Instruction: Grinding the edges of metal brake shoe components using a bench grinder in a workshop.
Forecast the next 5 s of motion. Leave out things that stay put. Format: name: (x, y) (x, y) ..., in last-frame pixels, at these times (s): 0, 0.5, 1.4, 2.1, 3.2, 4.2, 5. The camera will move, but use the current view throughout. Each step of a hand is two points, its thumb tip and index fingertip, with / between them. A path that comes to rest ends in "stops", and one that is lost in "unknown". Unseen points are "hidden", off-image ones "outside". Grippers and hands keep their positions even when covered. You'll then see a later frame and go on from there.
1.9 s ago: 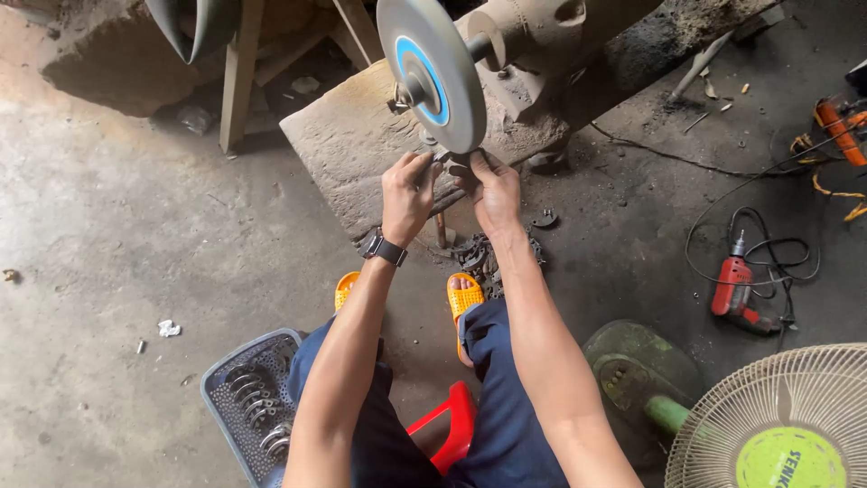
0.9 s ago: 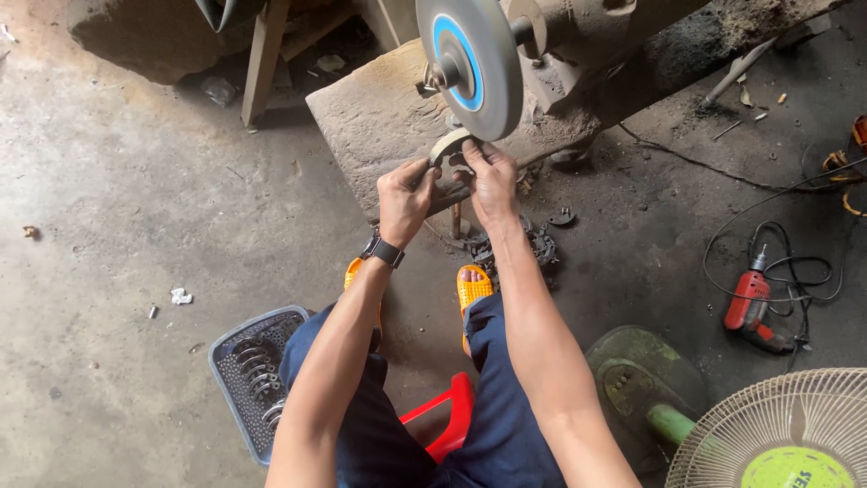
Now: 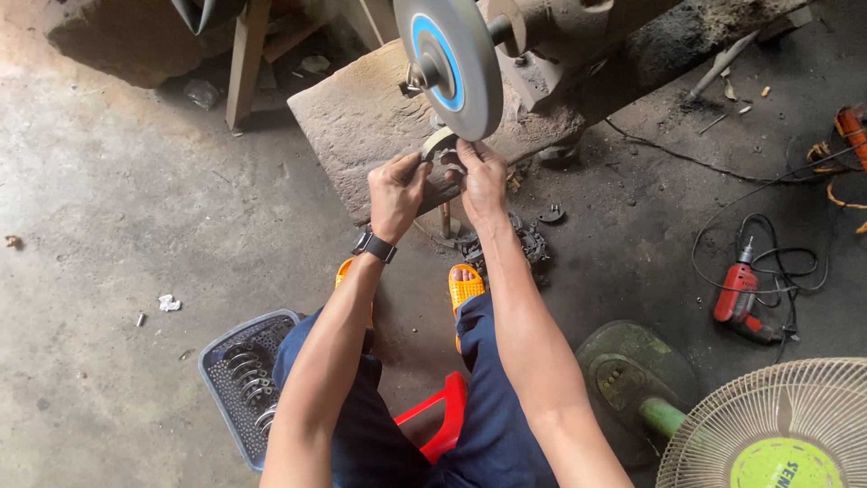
curved metal brake shoe with pale lining: (438, 141) (486, 159) (448, 156) (469, 156) (458, 220) (235, 469) (253, 443)
left hand: (427, 165)/(428, 162) (461, 157)/(464, 156) (442, 179)/(448, 176) (438, 156)/(448, 149) (448, 231)/(445, 213) (246, 472)/(245, 470) (259, 448)/(261, 443)
right hand: (462, 137)/(455, 136) (504, 161)/(493, 165) (472, 144)/(468, 145) (487, 152)/(480, 153) (463, 185)/(457, 189) (439, 281)/(438, 274) (414, 281)/(418, 275)

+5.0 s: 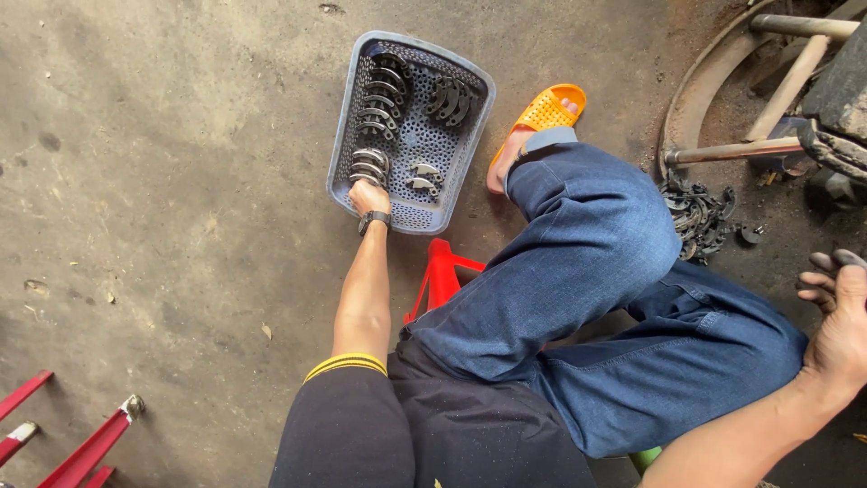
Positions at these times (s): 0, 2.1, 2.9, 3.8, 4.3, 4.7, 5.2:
curved metal brake shoe with pale lining: (364, 179) hidden hidden (655, 321) stops
curved metal brake shoe with yellowish lining: hidden (691, 308) outside outside outside outside outside
left hand: (371, 191)/(374, 186) (530, 202)/(524, 190) outside outside outside outside outside
right hand: (847, 266)/(837, 256) (693, 308)/(684, 312) outside outside outside outside outside

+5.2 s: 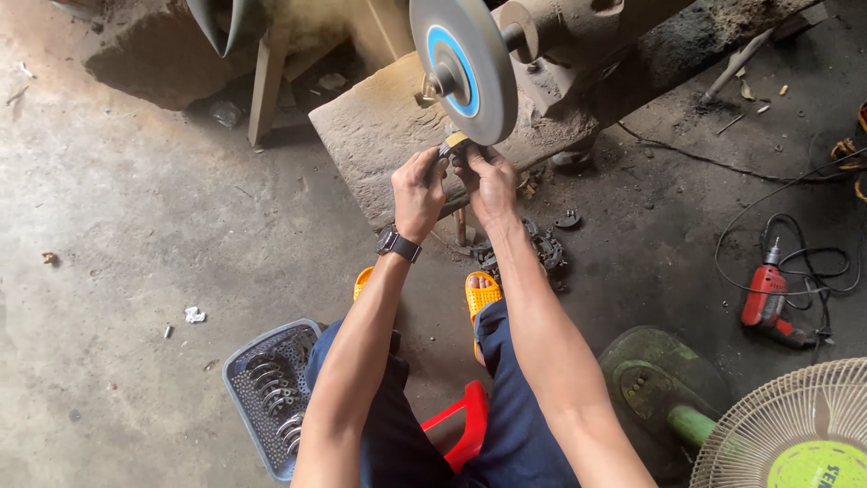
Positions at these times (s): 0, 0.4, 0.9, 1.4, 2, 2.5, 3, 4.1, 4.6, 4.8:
curved metal brake shoe with yellowish lining: (455, 144) (459, 143) (473, 149) (461, 148) (465, 148) (442, 152) (452, 150) (458, 148) (443, 152) (460, 149)
left hand: (443, 159)/(445, 156) (447, 159)/(449, 157) (465, 153)/(466, 150) (453, 164)/(454, 165) (456, 160)/(458, 161) (428, 177)/(427, 176) (447, 177)/(447, 183) (449, 164)/(450, 167) (435, 183)/(434, 182) (457, 178)/(457, 178)
right hand: (467, 144)/(468, 142) (472, 145)/(471, 144) (491, 142)/(490, 143) (475, 144)/(475, 144) (479, 144)/(477, 145) (450, 152)/(449, 150) (466, 144)/(461, 149) (479, 144)/(473, 143) (453, 153)/(453, 152) (476, 144)/(474, 146)

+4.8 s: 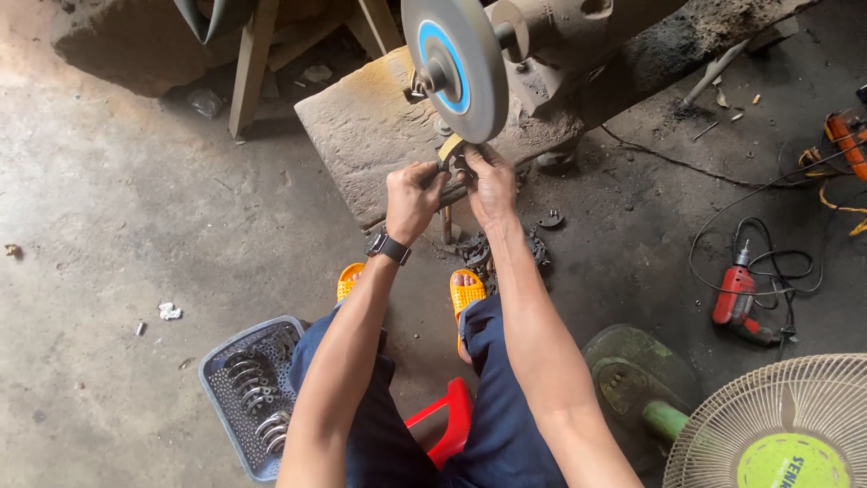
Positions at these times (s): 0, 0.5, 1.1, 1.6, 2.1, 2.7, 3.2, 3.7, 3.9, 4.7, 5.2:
curved metal brake shoe with yellowish lining: (451, 146) (443, 145) (437, 138) (447, 146) (445, 144) (449, 141) (438, 153) (469, 150) (461, 146) (473, 151) (456, 148)
left hand: (447, 176)/(447, 176) (438, 174)/(438, 174) (427, 167)/(427, 170) (438, 171)/(440, 169) (433, 174)/(433, 169) (436, 158)/(437, 155) (412, 169)/(413, 162) (459, 147)/(459, 148) (451, 145)/(453, 145) (463, 146)/(466, 148) (446, 158)/(447, 155)
right hand: (467, 142)/(465, 144) (455, 142)/(453, 145) (448, 139)/(445, 140) (462, 146)/(459, 144) (455, 145)/(449, 144) (466, 143)/(460, 143) (441, 155)/(441, 151) (486, 146)/(488, 145) (480, 144)/(480, 144) (494, 137)/(494, 141) (475, 149)/(475, 149)

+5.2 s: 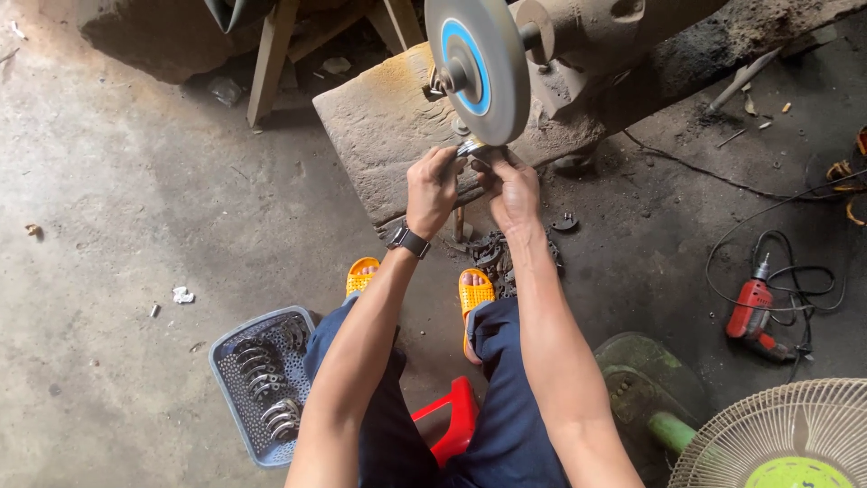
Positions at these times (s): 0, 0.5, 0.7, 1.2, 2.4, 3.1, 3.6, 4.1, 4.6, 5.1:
curved metal brake shoe with yellowish lining: (473, 148) (468, 146) (474, 146) (460, 140) (478, 149) (474, 148) (447, 139) (456, 142) (468, 153) (459, 149)
left hand: (462, 158)/(463, 155) (453, 158)/(454, 155) (465, 160)/(462, 155) (447, 155)/(450, 153) (465, 150)/(466, 146) (469, 162)/(467, 162) (429, 168)/(432, 165) (443, 166)/(447, 160) (449, 177)/(452, 170) (439, 174)/(442, 166)
right hand: (492, 149)/(491, 149) (484, 148)/(484, 147) (493, 147)/(493, 146) (478, 141)/(477, 138) (498, 143)/(495, 140) (499, 139)/(495, 138) (457, 140)/(454, 139) (472, 143)/(468, 141) (482, 153)/(478, 147) (473, 152)/(467, 146)

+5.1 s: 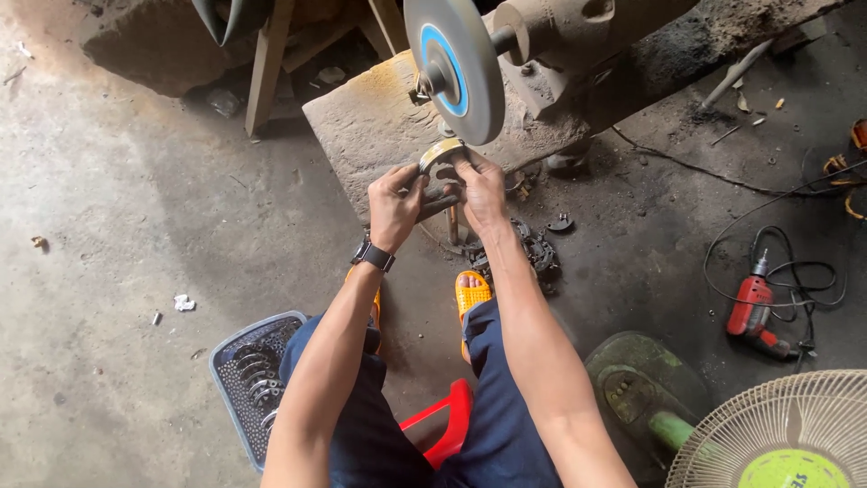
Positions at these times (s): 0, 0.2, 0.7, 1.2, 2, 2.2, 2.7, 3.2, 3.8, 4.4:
curved metal brake shoe with yellowish lining: (442, 150) (467, 152) (485, 149) (455, 153) (471, 151) (466, 153) (454, 173) (459, 178) (448, 157) (394, 263)
left hand: (423, 175)/(425, 167) (446, 165)/(448, 157) (463, 154)/(464, 157) (449, 178)/(453, 180) (455, 155)/(458, 154) (450, 163)/(450, 161) (435, 203)/(435, 197) (438, 206)/(445, 203) (432, 184)/(438, 181) (396, 295)/(393, 274)
right hand: (456, 153)/(450, 147) (483, 157)/(476, 158) (501, 152)/(491, 157) (477, 147)/(473, 154) (488, 154)/(486, 151) (480, 150)/(479, 148) (461, 174)/(459, 172) (472, 181)/(471, 183) (462, 160)/(463, 161) (436, 241)/(439, 240)

